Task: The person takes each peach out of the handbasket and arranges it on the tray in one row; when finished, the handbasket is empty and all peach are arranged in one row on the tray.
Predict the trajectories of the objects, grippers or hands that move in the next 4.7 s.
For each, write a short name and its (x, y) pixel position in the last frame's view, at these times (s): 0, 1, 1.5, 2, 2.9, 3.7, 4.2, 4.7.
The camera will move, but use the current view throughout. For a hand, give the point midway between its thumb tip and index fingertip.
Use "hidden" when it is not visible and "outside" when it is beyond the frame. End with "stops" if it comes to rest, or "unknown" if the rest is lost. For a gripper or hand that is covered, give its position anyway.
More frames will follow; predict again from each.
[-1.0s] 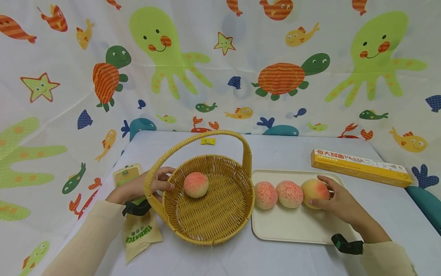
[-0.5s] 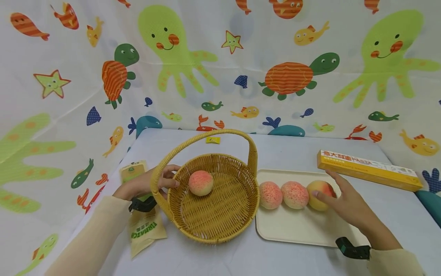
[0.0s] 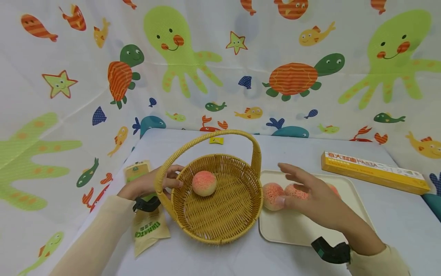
pink speckled peach: (204, 183) (203, 183) (203, 184) (210, 183) (250, 191) (309, 194) (344, 194) (359, 196)
right hand: (274, 180) (196, 178) (195, 182) (202, 184) (241, 189) (303, 188) (340, 189) (358, 189)

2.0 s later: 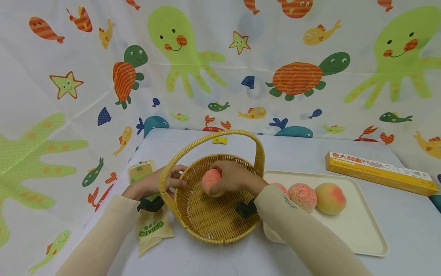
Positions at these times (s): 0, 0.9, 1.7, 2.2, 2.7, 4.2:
pink speckled peach: (214, 182) (253, 191) (313, 195) (349, 195) (364, 197) (359, 202)
right hand: (206, 184) (245, 190) (307, 188) (345, 189) (363, 190) (358, 196)

